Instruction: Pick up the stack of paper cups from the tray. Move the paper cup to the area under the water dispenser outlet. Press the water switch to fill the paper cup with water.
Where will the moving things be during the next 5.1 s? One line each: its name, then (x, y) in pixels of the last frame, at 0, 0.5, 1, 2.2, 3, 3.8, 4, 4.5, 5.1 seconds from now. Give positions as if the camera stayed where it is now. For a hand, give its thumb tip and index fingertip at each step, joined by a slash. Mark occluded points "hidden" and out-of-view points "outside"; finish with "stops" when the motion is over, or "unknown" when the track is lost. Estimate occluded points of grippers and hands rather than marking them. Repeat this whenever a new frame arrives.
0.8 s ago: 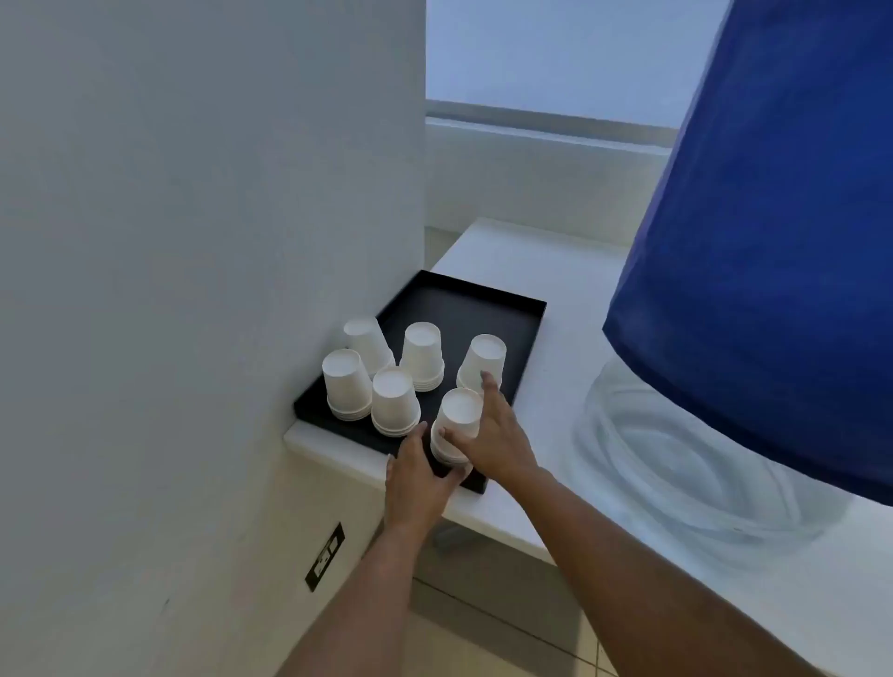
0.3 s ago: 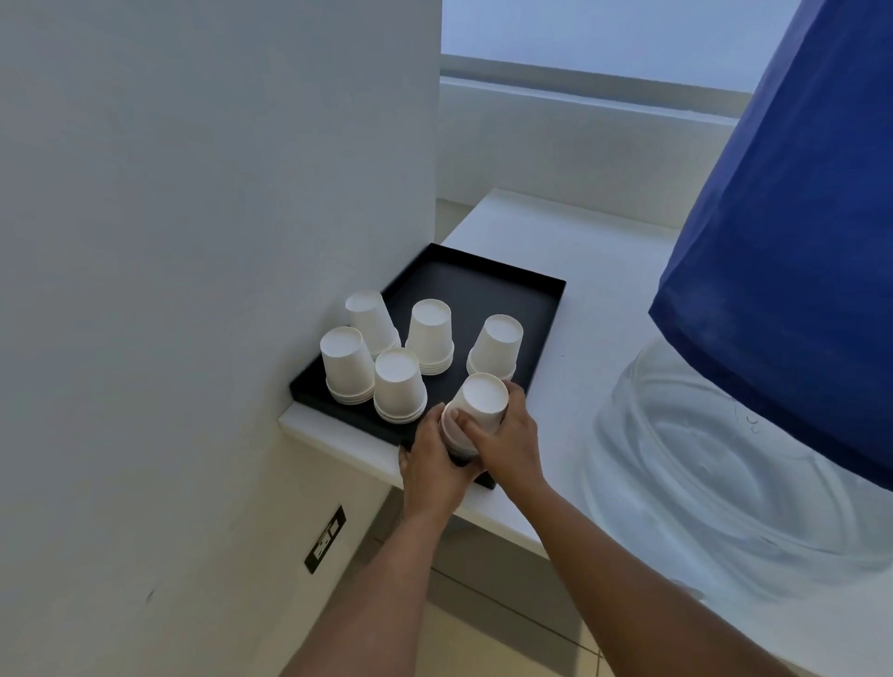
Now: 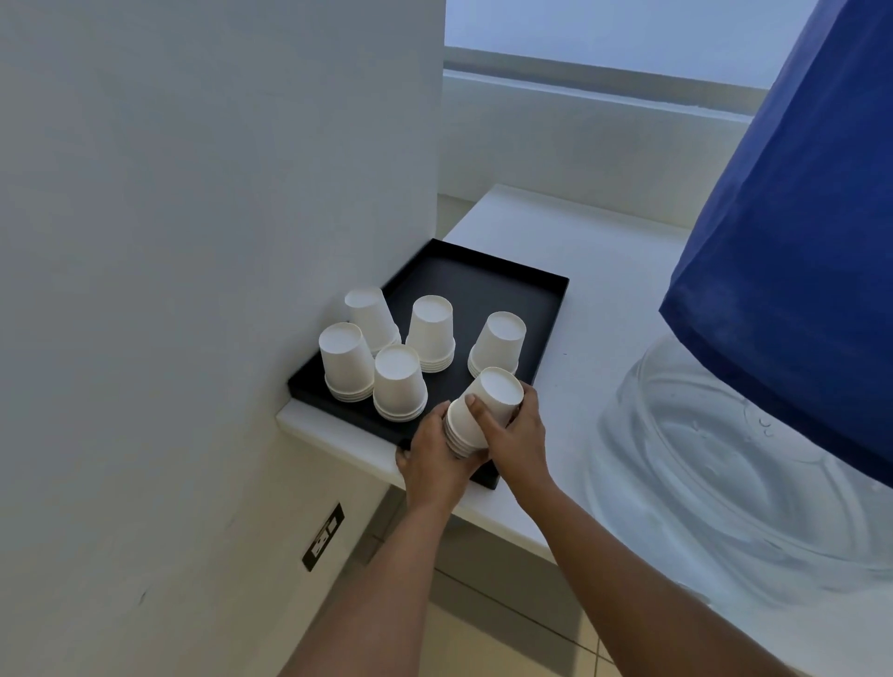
white paper cup: (488, 401) (485, 401) (483, 401) (520, 376) (557, 607) outside outside outside (683, 672)
stack of white paper cups: (466, 431) (463, 430) (460, 430) (470, 410) (479, 407) stops
left hand: (494, 443)/(455, 399) (476, 447)/(454, 401) (471, 446)/(461, 402) (462, 432)/(443, 407) (531, 645)/(544, 575) outside/(593, 625) (664, 676)/(692, 609) outside/(737, 628) (737, 662)/(741, 621)
right hand: (467, 396)/(502, 377) (451, 440)/(496, 389) (444, 431)/(494, 395) (479, 417)/(543, 374) (521, 644)/(588, 547) outside outside/(686, 672) outside/(693, 649) outside/(688, 638)

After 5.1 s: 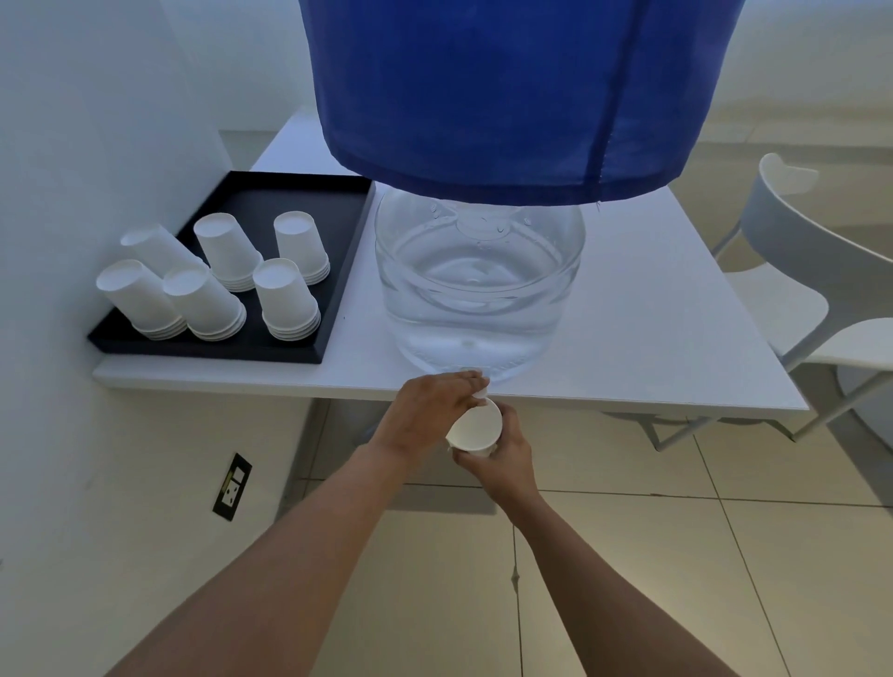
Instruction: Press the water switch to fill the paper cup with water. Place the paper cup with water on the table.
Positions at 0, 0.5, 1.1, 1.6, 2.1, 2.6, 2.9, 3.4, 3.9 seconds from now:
white paper cup: (474, 427) (474, 427) (476, 427) (476, 429) (482, 432) (498, 455) (553, 463) (670, 379) (675, 331)
left hand: (480, 393)/(487, 370) (475, 368)/(474, 377) (476, 367)/(474, 374) (474, 379)/(482, 372) (472, 422)/(481, 383) (479, 509)/(456, 422) (555, 509)/(536, 452) (669, 415)/(649, 366) (674, 360)/(657, 319)
right hand: (449, 450)/(477, 405) (449, 451)/(479, 407) (454, 452)/(483, 408) (451, 451)/(481, 406) (451, 453)/(479, 410) (477, 481)/(509, 430) (528, 489)/(567, 444) (642, 399)/(687, 357) (653, 344)/(689, 312)

